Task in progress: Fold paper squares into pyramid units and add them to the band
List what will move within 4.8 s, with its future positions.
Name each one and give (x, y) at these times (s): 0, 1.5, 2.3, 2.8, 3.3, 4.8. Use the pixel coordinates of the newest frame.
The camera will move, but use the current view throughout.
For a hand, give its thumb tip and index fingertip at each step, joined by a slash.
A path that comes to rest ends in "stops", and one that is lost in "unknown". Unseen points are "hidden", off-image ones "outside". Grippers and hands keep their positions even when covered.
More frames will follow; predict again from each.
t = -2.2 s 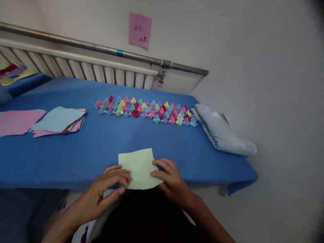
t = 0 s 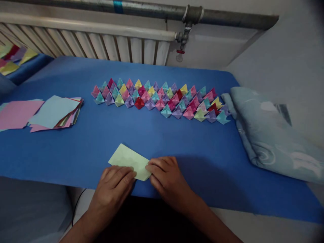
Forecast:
light green origami paper: (131, 162) (129, 159) (131, 160) (133, 163) (143, 190) (144, 177)
left hand: (132, 178)/(138, 173) (128, 170)/(129, 168) (133, 181)/(137, 172) (128, 175)/(136, 171) (132, 186)/(131, 195) (137, 189)/(142, 186)
right hand: (152, 172)/(145, 171) (153, 160)/(155, 165) (151, 172)/(150, 172) (151, 173)/(149, 168) (140, 161)/(139, 168) (161, 186)/(156, 186)

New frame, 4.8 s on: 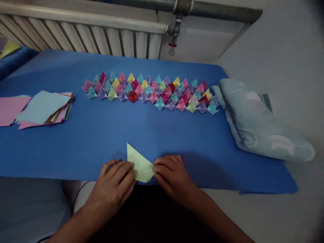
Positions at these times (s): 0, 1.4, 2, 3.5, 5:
light green origami paper: (139, 165) (138, 160) (137, 159) (139, 170) (134, 161)
left hand: (133, 176)/(138, 174) (134, 169)/(132, 172) (133, 178)/(148, 168) (130, 181)/(132, 176) (121, 159)/(122, 163)
right hand: (156, 172)/(151, 172) (157, 164)/(159, 169) (158, 165)/(157, 166) (154, 178)/(145, 176) (156, 173)/(142, 172)

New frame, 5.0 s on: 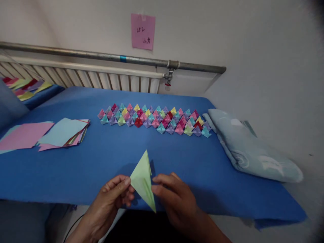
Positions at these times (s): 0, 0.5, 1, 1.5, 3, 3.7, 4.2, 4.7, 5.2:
light green origami paper: (143, 180) (149, 185) (151, 184) (151, 182) (152, 171) (155, 165) (149, 165) (148, 153) (151, 134)
left hand: (132, 177)/(131, 183) (139, 180)/(137, 189) (140, 180)/(138, 188) (141, 176)/(139, 186) (148, 168)/(149, 160) (151, 166)/(150, 157) (145, 155)/(139, 151) (150, 139)/(147, 149) (153, 127)/(149, 134)
right hand: (163, 191)/(152, 188) (161, 172)/(157, 171) (161, 172)/(158, 174) (155, 184)/(150, 186) (154, 162)/(148, 161) (163, 163)/(153, 157) (166, 158)/(160, 150) (152, 149)/(156, 157) (155, 130)/(157, 137)

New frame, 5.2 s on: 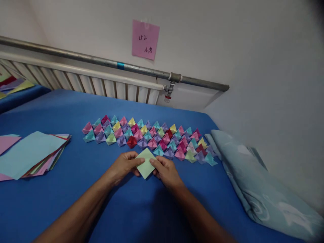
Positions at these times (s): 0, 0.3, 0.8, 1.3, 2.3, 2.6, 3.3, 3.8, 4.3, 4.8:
light green origami paper: (146, 164) (146, 172) (144, 175) (142, 184) stops
left hand: (148, 157)/(143, 163) (149, 163)/(141, 171) (146, 166)/(138, 173) (138, 178)/(142, 183) (136, 189)/(140, 184) (137, 178)/(135, 183) (134, 177)/(129, 182) (133, 177)/(128, 180) (134, 177)/(138, 174) (126, 193)/(141, 183)
right hand: (151, 159)/(152, 166) (147, 160)/(150, 166) (147, 173)/(146, 166) (146, 184)/(141, 166) (150, 189)/(147, 186) (153, 183)/(151, 187) (154, 181)/(154, 186) (153, 180)/(154, 184) (151, 180)/(157, 182) (152, 180)/(157, 184)

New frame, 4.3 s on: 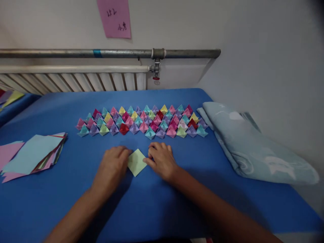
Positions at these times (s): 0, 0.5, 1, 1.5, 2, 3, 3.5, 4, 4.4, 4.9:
left hand: (128, 158)/(132, 155) (122, 171)/(136, 162) (123, 169)/(133, 162) (122, 165)/(130, 161) (128, 160)/(129, 161) (131, 158)/(126, 161) (130, 158)/(126, 161) (127, 157)/(125, 156) (134, 172)/(137, 162) (134, 157)/(132, 163)
right hand: (144, 158)/(150, 159) (145, 158)/(150, 160) (140, 162)/(134, 163) (136, 166)/(133, 165) (136, 160)/(135, 163) (140, 165)/(133, 163) (137, 166)/(133, 162) (136, 172)/(133, 162) (138, 171)/(135, 163) (141, 172)/(139, 166)

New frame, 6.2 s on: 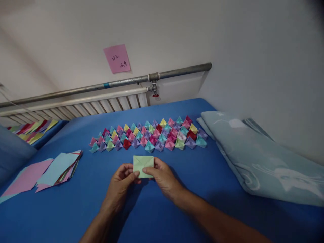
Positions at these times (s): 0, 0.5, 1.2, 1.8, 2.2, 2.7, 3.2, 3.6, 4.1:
light green origami paper: (143, 166) (144, 169) (141, 181) (143, 175) (143, 176) (144, 176) (144, 176) (144, 175) (139, 174)
left hand: (139, 171)/(135, 169) (137, 172)/(137, 171) (133, 186)/(137, 180) (135, 180)/(136, 179) (136, 175)/(135, 179) (137, 173)/(133, 179) (137, 173)/(134, 177) (138, 182)/(145, 179) (135, 191)/(145, 181)
right hand: (143, 169)/(142, 161) (148, 171)/(145, 171) (150, 185)/(147, 182) (150, 178)/(150, 181) (150, 176)/(152, 181) (150, 176)/(153, 182) (150, 177)/(153, 182) (150, 176)/(152, 180) (142, 189)/(138, 176)

